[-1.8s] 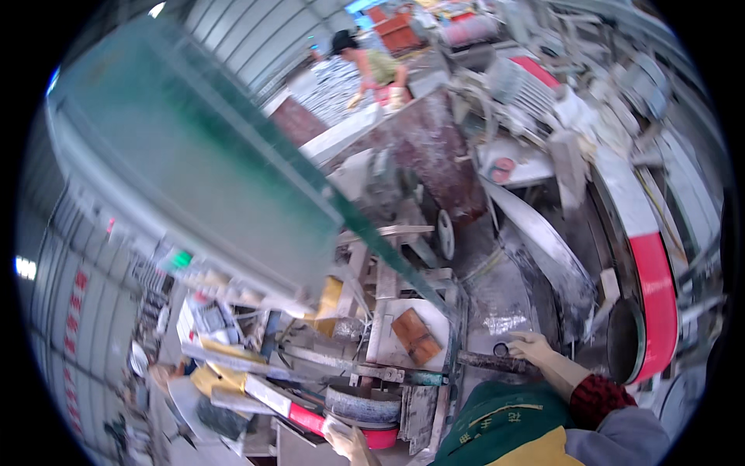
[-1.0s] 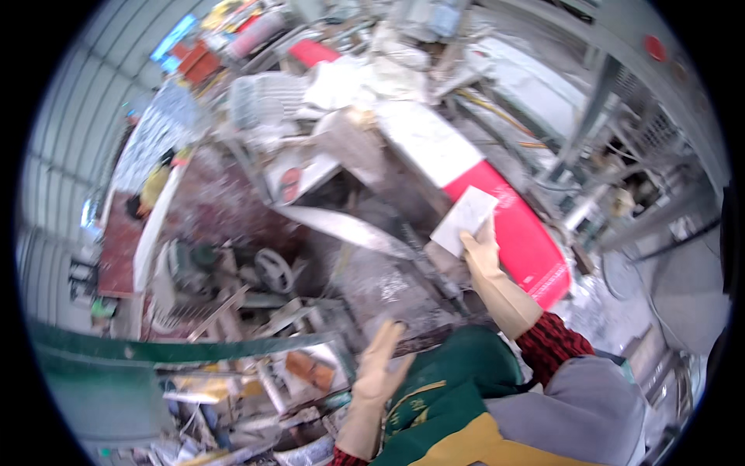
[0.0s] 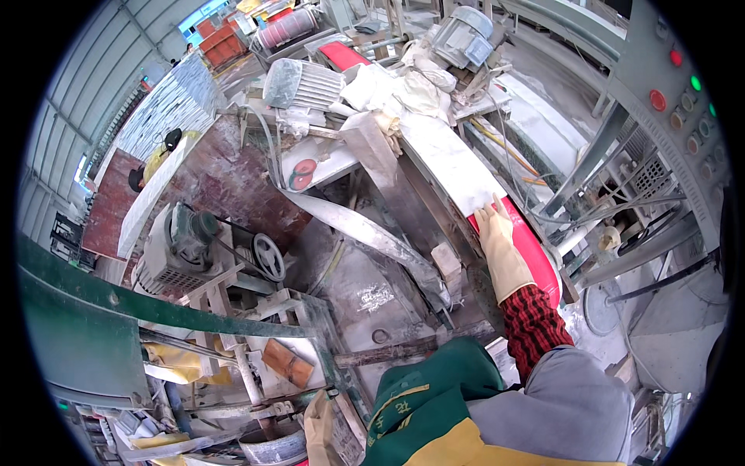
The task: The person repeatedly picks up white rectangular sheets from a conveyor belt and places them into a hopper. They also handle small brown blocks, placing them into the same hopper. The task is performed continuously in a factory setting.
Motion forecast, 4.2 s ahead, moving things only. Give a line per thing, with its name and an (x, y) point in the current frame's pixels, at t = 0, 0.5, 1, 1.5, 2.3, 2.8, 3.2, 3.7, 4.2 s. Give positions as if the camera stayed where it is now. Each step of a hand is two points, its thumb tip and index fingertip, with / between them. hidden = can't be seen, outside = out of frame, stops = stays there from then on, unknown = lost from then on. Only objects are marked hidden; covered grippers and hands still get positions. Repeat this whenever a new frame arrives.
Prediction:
white rectangular tile: hidden outside outside outside (292, 375) (487, 216) (490, 204) stops
left hand: (329, 403)/(322, 392) (255, 443)/(241, 449) (235, 458)/outside (238, 458)/(222, 465) (324, 389)/(289, 374) (384, 353)/(374, 331) (369, 364)/(361, 348) (359, 367)/(356, 354) (238, 422)/(222, 424)
right hand: (488, 207)/(493, 196) (486, 197)/(484, 189) (376, 274)/(371, 265) (362, 311)/(359, 307) (321, 376)/(314, 350) (479, 228)/(500, 207) (483, 215)/(504, 205) (501, 213)/(493, 203) (348, 322)/(342, 311)

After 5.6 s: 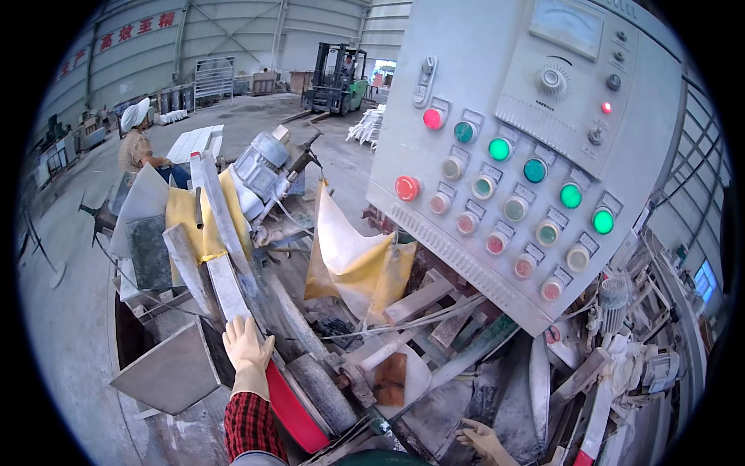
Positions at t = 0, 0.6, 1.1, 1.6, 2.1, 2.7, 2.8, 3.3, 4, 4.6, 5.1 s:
white rectangular tile: (240, 322) (247, 333) (258, 351) (321, 419) (551, 429) (589, 455) (589, 455) (592, 450) (592, 450) hidden hidden
left hand: (270, 339)/(250, 320) (276, 350)/(251, 327) (282, 369)/(261, 347) (335, 429)/(319, 406) (510, 465)/(531, 442) (468, 463)/(472, 448) (466, 463)/(469, 448) (439, 453)/(440, 439) (335, 373)/(318, 355) (271, 343)/(250, 326) (272, 351)/(244, 329)
right hand: (464, 430)/(464, 421) (466, 437)/(466, 428) (459, 445)/(458, 434) (446, 451)/(442, 442) (525, 437)/(530, 423) (572, 456)/(581, 463) (572, 456)/(583, 464) (579, 465)/(581, 462) (469, 445)/(463, 438) (497, 442)/(497, 437) (447, 454)/(448, 448)

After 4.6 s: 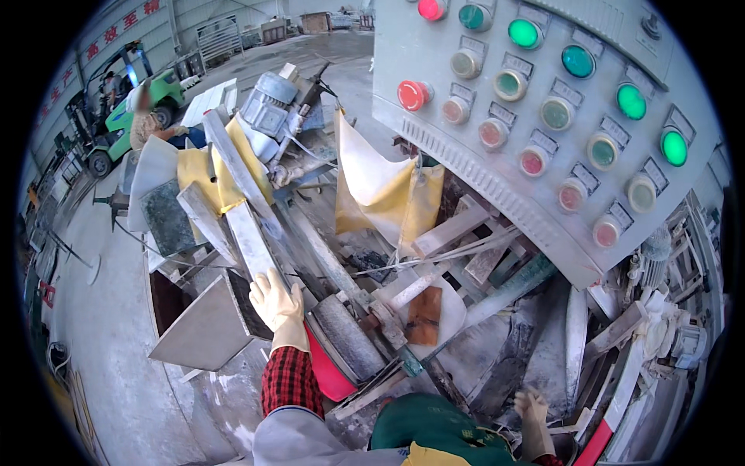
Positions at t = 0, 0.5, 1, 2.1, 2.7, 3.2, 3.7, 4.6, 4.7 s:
white rectangular tile: (267, 277) hidden hidden hidden (463, 384) (428, 364) (439, 369) (596, 415) (598, 417)
left hand: (294, 287)/(271, 271) (294, 296)/(264, 276) (300, 292)/(273, 275) (334, 349)/(318, 329) (440, 397)/(435, 363) (412, 374)/(403, 340) (422, 381)/(410, 350) (556, 436)/(576, 414) (557, 438)/(579, 417)
right hand: (527, 393)/(528, 386) (476, 402)/(479, 394) (489, 420)/(486, 415) (609, 385)/(606, 368) (630, 394)/(621, 407) (660, 376)/(649, 385) (664, 363)/(653, 366) (561, 420)/(575, 406) (564, 422)/(576, 408)

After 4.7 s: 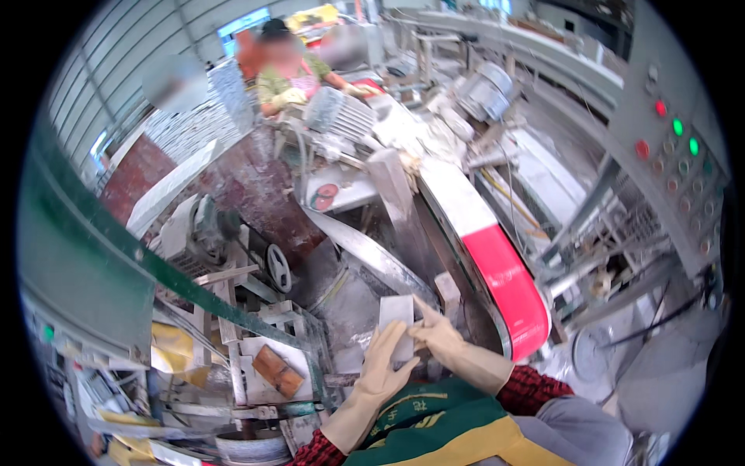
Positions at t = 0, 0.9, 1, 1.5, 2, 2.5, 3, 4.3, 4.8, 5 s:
white rectangular tile: (397, 322) (484, 235) (484, 233) (485, 234) (475, 231) (475, 231) (475, 231) hidden hidden hidden
white rectangular tile: hidden hidden hidden hidden hidden hidden hidden (268, 421) (278, 415) (276, 406)
left hand: (415, 356)/(403, 326) (343, 390)/(341, 379) (323, 400)/(318, 388) (238, 449)/(223, 450) outside (203, 458)/outside outside/(220, 465) (283, 428)/(270, 421) (301, 423)/(281, 413) (297, 416)/(278, 404)
right hand: (411, 332)/(418, 300) (478, 246)/(500, 239) (476, 243)/(499, 235) (496, 246)/(508, 237) (432, 291)/(431, 282) (375, 335)/(372, 328) (367, 334)/(362, 328) (313, 386)/(318, 392) (330, 380)/(331, 380) (288, 197)/(280, 200)

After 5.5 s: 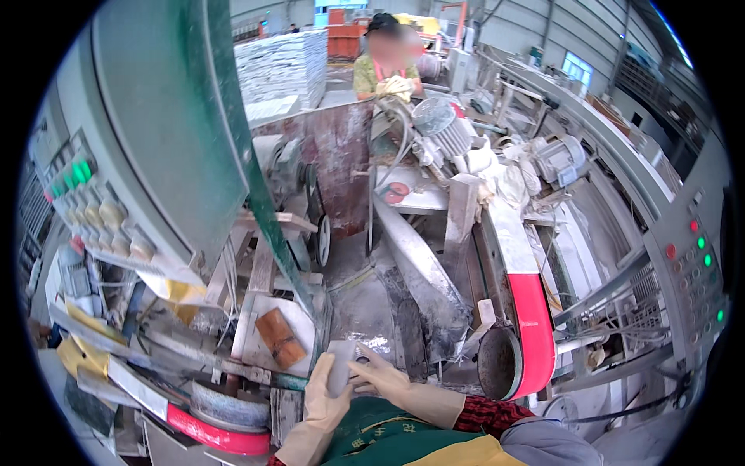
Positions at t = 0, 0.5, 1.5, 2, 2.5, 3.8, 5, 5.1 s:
white rectangular tile: (340, 365) (415, 333) (524, 282) (525, 273) (535, 272) (535, 272) hidden hidden
left hand: (349, 386)/(332, 360) (228, 385)/(208, 370) (217, 422)/(204, 412) (216, 426)/(200, 417) (203, 414)/(189, 408) (212, 396)/(184, 390) (415, 363)/(420, 340) (372, 379)/(371, 368)
right hand: (353, 363)/(359, 350) (422, 340)/(426, 322) (516, 286)/(533, 289) (516, 288)/(531, 283) (499, 290)/(504, 282) (409, 350)/(403, 344) (516, 308)/(526, 298) (517, 307)/(528, 298)

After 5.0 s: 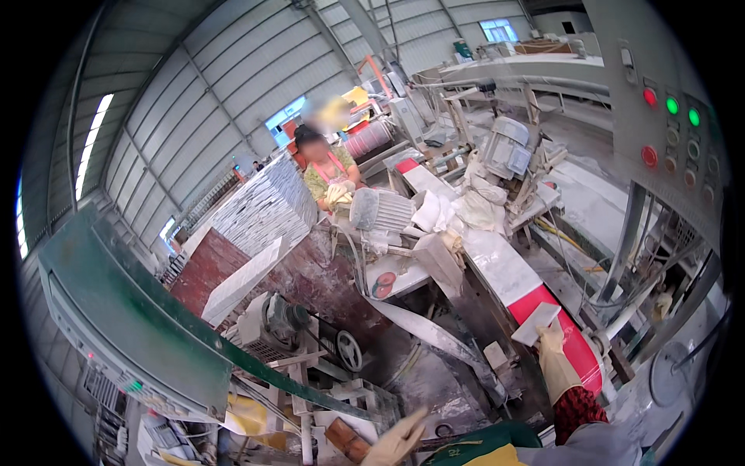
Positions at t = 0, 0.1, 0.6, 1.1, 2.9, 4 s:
white rectangular tile: (537, 324) (542, 319) (534, 302) (525, 302) stops
left hand: (422, 433)/(421, 413) (409, 451)/(408, 442) (397, 462)/(396, 454) outside/(396, 461) outside outside
right hand: (538, 327)/(547, 310) (542, 323)/(552, 307) (536, 306)/(559, 299) (528, 315)/(543, 302) (445, 326)/(444, 332) (347, 329)/(347, 328)

